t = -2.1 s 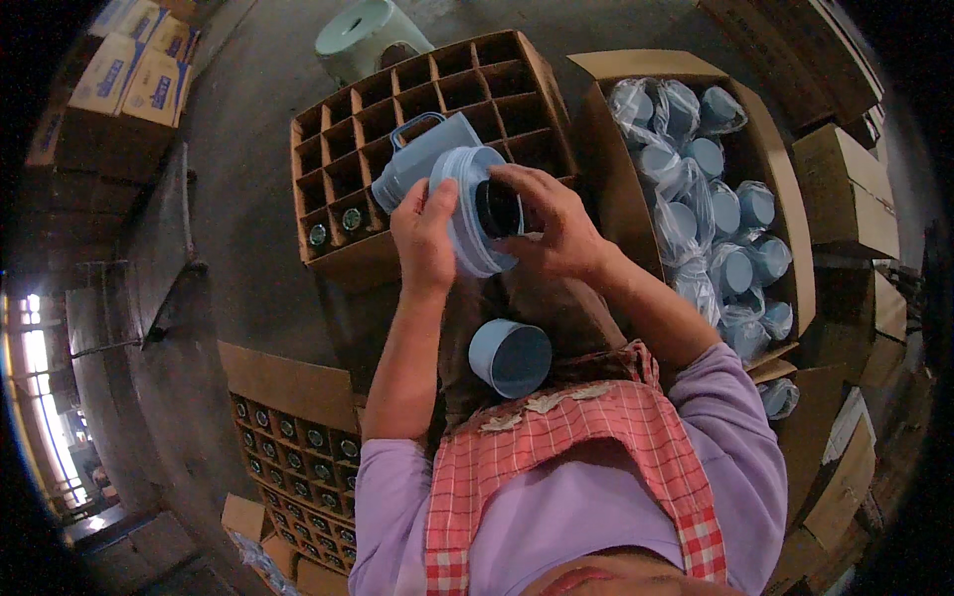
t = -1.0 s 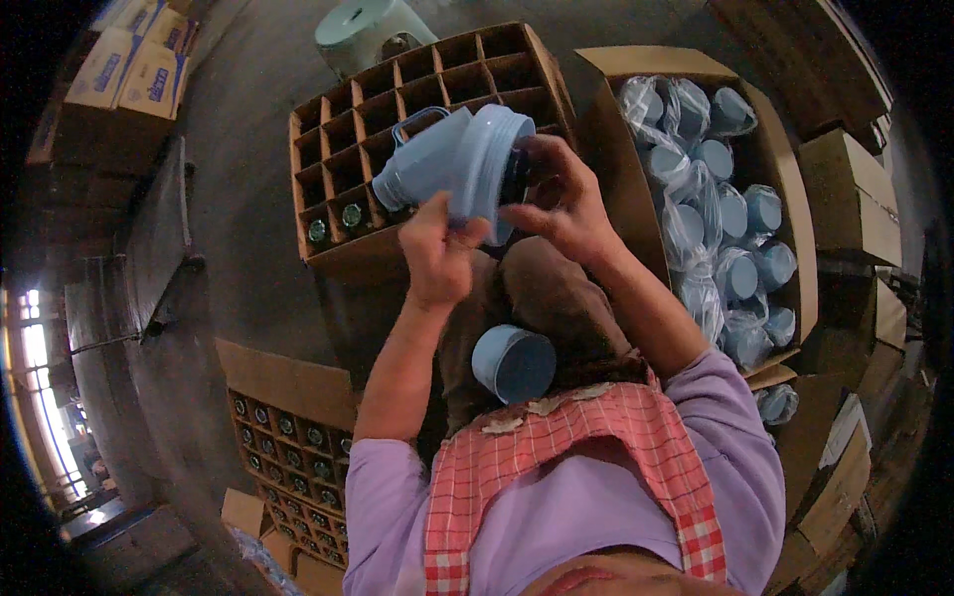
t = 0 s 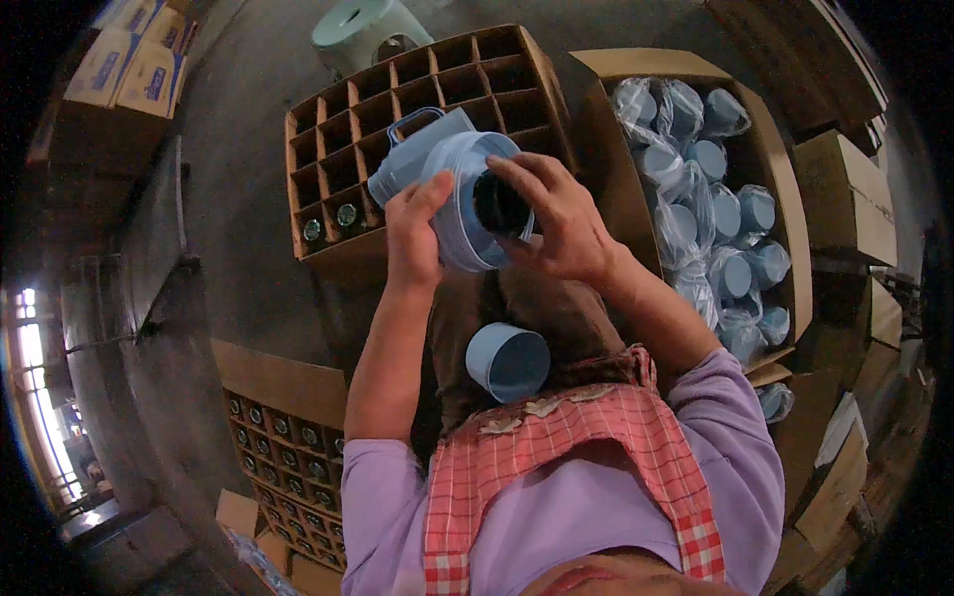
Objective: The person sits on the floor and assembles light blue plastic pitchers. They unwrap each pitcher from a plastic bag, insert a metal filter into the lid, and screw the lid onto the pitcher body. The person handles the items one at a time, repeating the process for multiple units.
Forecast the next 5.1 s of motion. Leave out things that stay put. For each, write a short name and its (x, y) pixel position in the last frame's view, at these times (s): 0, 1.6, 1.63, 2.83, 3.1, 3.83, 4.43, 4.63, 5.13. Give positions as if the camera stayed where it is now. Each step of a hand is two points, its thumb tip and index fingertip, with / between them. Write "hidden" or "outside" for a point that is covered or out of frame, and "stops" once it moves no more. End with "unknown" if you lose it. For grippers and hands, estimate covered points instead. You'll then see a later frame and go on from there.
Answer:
light blue pitcher body with handle: (411, 159) (411, 159) (411, 159) (411, 159) (411, 159) (411, 159) (439, 167) (449, 164) (434, 208)
light blue threaded round cap: (477, 201) (517, 165) (528, 158) (493, 219) (502, 222) (540, 173) (525, 135) (519, 131) (541, 115)
black round screw plug: (501, 203) (514, 161) (526, 154) (489, 224) (504, 225) (513, 168) (518, 139) (512, 137) (532, 119)
left hand: (435, 178)/(455, 170) (497, 256)/(485, 199) (495, 256)/(486, 200) (458, 179)/(464, 174) (472, 173)/(464, 167) (374, 205)/(375, 193) (393, 186)/(381, 166) (400, 183)/(395, 171) (387, 244)/(388, 237)
right hand: (513, 234)/(496, 157) (565, 145)/(525, 148) (566, 146)/(524, 149) (488, 257)/(470, 206) (509, 197)/(501, 184) (570, 203)/(561, 168) (543, 131)/(539, 132) (525, 134)/(528, 129) (569, 137)/(563, 118)

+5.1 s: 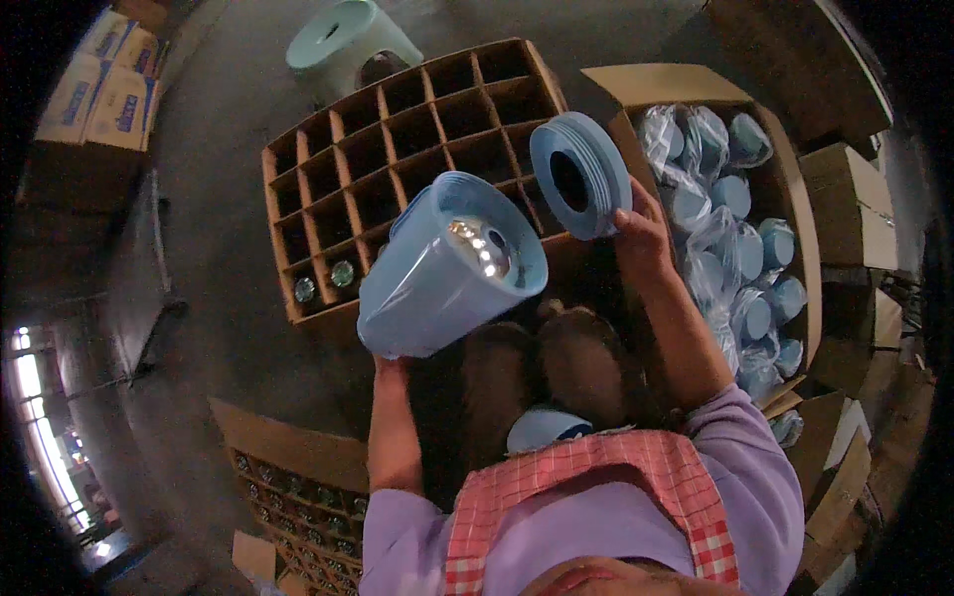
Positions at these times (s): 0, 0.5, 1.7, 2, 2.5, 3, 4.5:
light blue pitcher body with handle: (444, 271) (462, 343) (518, 374) (509, 371) (530, 360) (529, 378) (545, 356)
light blue threaded round cap: (580, 176) (666, 269) (644, 348) (636, 362) (674, 336) (665, 386) (651, 260)
black round screw plug: (568, 180) (651, 274) (653, 342) (652, 358) hidden hidden hidden
left hand: (392, 309)/(392, 300) (390, 364)/(391, 347) (394, 382)/(401, 356) (391, 375)/(407, 350) (402, 370)/(410, 341) (427, 366)/(441, 344) (402, 405)/(391, 377)
right hand: (617, 211)/(602, 176) (693, 361)/(679, 271) (652, 438)/(651, 371) (649, 448)/(654, 392) (697, 405)/(677, 339) (679, 465)/(675, 398) (683, 331)/(643, 281)

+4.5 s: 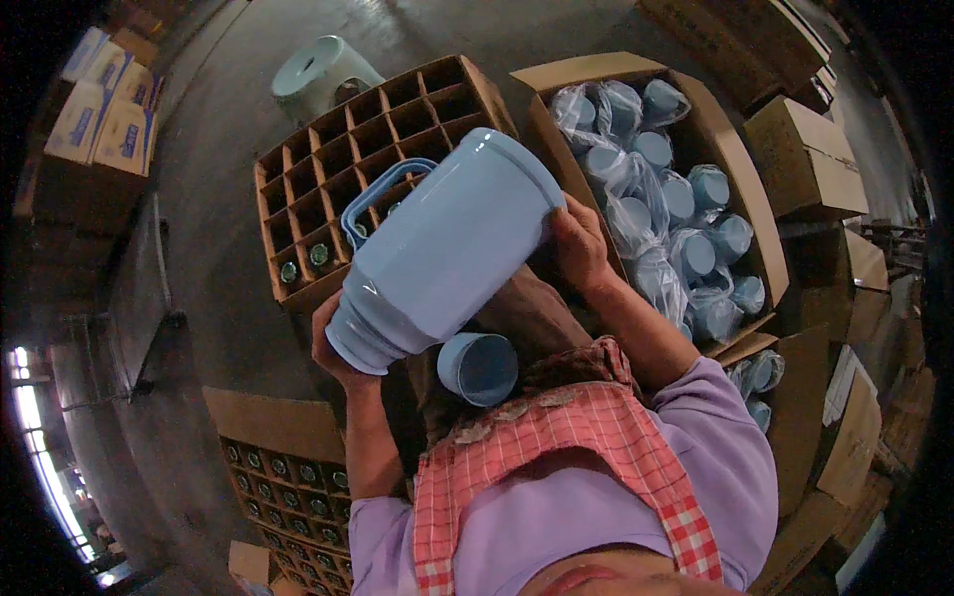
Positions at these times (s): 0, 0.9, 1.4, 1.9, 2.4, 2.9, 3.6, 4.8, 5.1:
light blue pitcher body with handle: (447, 249) (454, 272) (453, 285) (456, 269) (466, 292) (482, 285) (526, 262) (496, 288) (512, 292)
light blue threaded round cap: (520, 167) (550, 241) (549, 254) (547, 217) (555, 250) (569, 237) (610, 211) (593, 249) (608, 248)
left hand: (349, 313)/(342, 294) (374, 295)/(382, 273) (375, 293)/(382, 272) (363, 314)/(368, 294) (383, 313)/(389, 300) (390, 328)/(393, 301) (423, 320)/(410, 299) (393, 302)/(409, 289) (418, 320)/(414, 301)
right hand: (554, 208)/(523, 188) (554, 258)/(546, 230) (557, 267)/(546, 243) (551, 226)/(541, 207) (558, 251)/(546, 232) (585, 227)/(576, 215) (618, 198)/(610, 199) (592, 254)/(585, 239) (592, 228)/(580, 229)

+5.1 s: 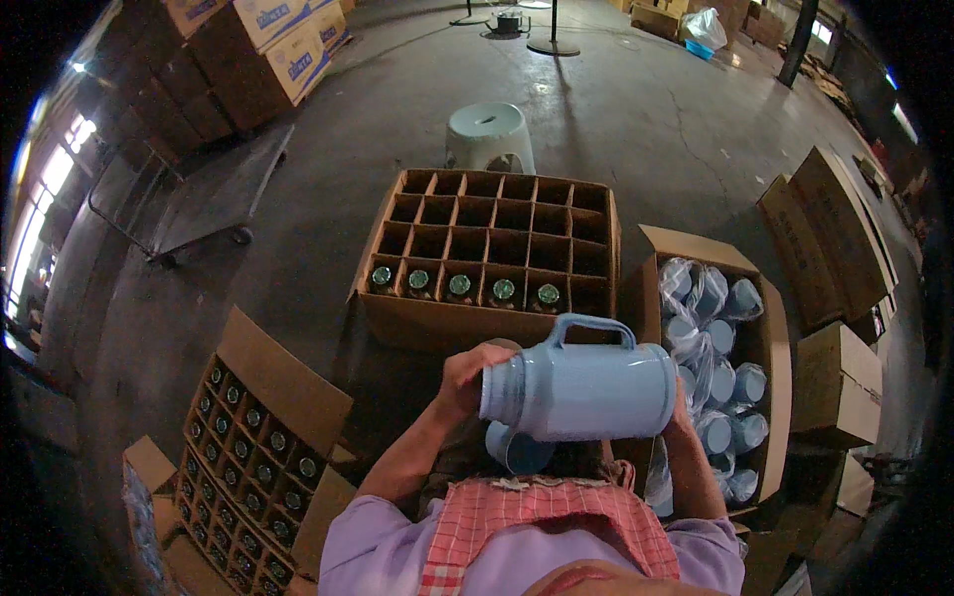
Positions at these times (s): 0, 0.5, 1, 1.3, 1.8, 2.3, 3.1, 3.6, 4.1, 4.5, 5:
light blue pitcher body with handle: (578, 392) (572, 382) (577, 379) (586, 392) (574, 379) (591, 386) (635, 430) (614, 425) (537, 382) (433, 400) (459, 414)
light blue threaded round cap: (665, 390) (660, 388) (665, 386) (671, 392) (664, 385) (690, 382) (723, 416) (689, 385) (551, 321) (415, 321) (434, 346)
black round screw plug: hidden hidden hidden hidden hidden hidden hidden (679, 379) (565, 366) (496, 356) (436, 345)
light blue cup lid: (519, 450) (519, 450) (519, 450) (519, 450) (519, 450) (519, 450) (519, 450) (519, 450) (498, 459) (441, 488) (486, 505)
left hand: (507, 373)/(513, 356) (496, 349)/(508, 343) (502, 349)/(513, 347) (514, 376)/(519, 360) (490, 350)/(500, 347) (510, 366)/(512, 347) (531, 410)/(561, 381) (551, 398)/(551, 365) (439, 349)/(455, 343) (367, 391)/(373, 387) (401, 363)/(400, 360)
right hand: (654, 375)/(644, 372) (653, 385)/(650, 373) (657, 388)/(656, 379) (660, 382)/(651, 378) (653, 395)/(654, 379) (670, 383)/(663, 380) (710, 410)/(701, 405) (638, 362)/(648, 356) (639, 392)/(639, 392) (596, 448)/(606, 441) (586, 390)/(583, 388)

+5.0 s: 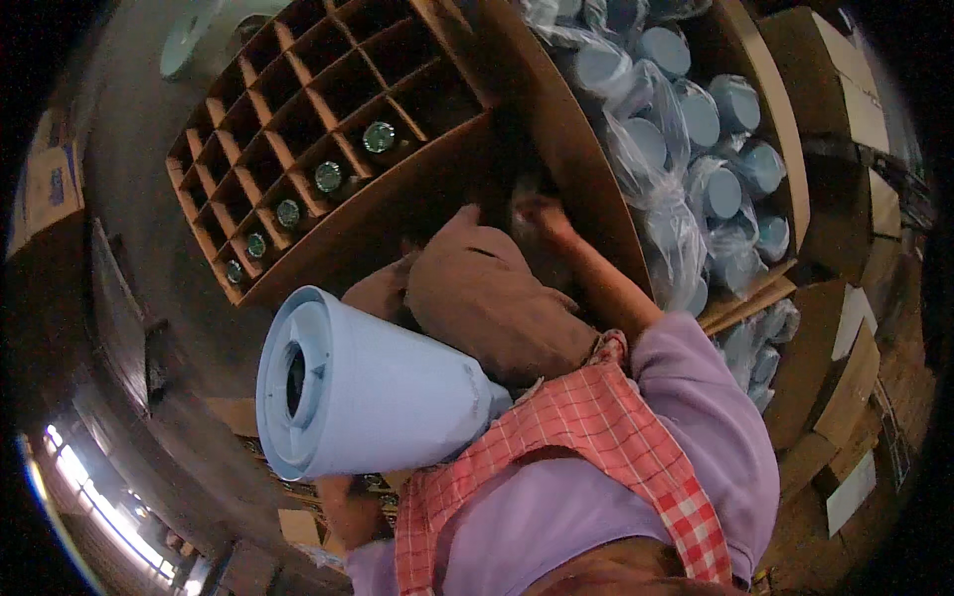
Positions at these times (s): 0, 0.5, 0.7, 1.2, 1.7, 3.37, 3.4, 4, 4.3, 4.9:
light blue pitcher body with handle: (385, 393) (395, 381) (395, 381) (395, 381) (395, 381) (609, 46) (647, 52) (758, 39) (724, 33) (698, 65)
light blue threaded round cap: (295, 383) (311, 391) (311, 391) (311, 391) (311, 391) outside outside (787, 21) hidden hidden
light blue cup lid: (495, 402) hidden hidden hidden hidden (656, 242) (677, 230) (750, 91) (757, 60) (735, 159)
clear plastic bag: (528, 209) (413, 132) (422, 156) (395, 190) (311, 321) (608, 50) (647, 58) (768, 34) (725, 28) (700, 57)
left hand: (301, 388)/(304, 363) (380, 207)/(382, 157) (375, 202)/(373, 174) (363, 209)/(366, 205) (250, 405)/(240, 384) (518, 166)/(503, 116) (556, 172)/(545, 120) (663, 31)/outside (710, 60)/(713, 16) (659, 46)/(651, 39)
right hand: (518, 198)/(514, 196) (407, 215)/(393, 205) (413, 219)/(394, 210) (391, 182)/(393, 170) (473, 276)/(460, 267) (700, 274)/(693, 178) (722, 263)/(708, 176) (762, 85)/(768, 72) (770, 61)/(778, 52) (763, 181)/(753, 158)

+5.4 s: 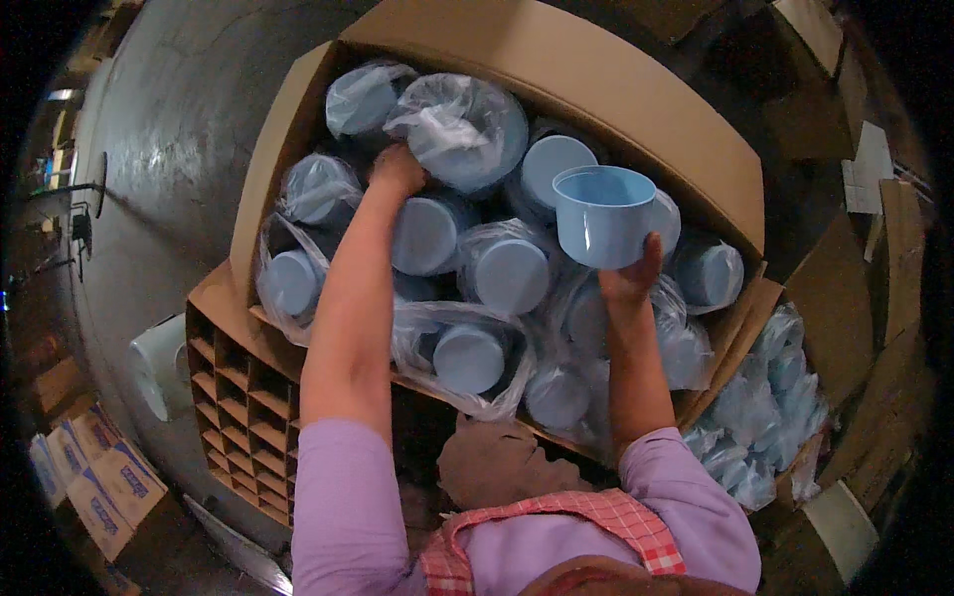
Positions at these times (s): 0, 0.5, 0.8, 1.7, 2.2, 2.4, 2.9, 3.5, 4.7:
light blue pitcher body with handle: (465, 142) (276, 149) (291, 264) (263, 412) (275, 461) (279, 450) (418, 289) (478, 152) (436, 219)
light blue threaded round cap: hidden (134, 166) (166, 289) (164, 457) (185, 490) (165, 478) (279, 251) hidden hidden
light blue cup lid: (604, 216) (568, 237) (577, 351) (497, 544) outside (518, 579) (633, 410) (463, 137) (429, 203)
clear plastic bag: (459, 131) (281, 148) (292, 267) (270, 418) (285, 464) (286, 456) (423, 313) (475, 136) (429, 219)
left hand: (424, 176)/(408, 158) (193, 227)/(203, 223) (229, 340)/(238, 317) (267, 493)/(253, 442) (284, 512)/(271, 470) (277, 509)/(268, 478) (385, 322)/(396, 297) (512, 482)/(513, 438) (472, 493)/(469, 457)
right hand: (655, 237)/(624, 194) (593, 274)/(599, 185) (575, 425)/(666, 270) (513, 573)/(474, 504) outside outside/(490, 543) (593, 470)/(677, 360) (457, 166)/(475, 90) (428, 234)/(411, 180)

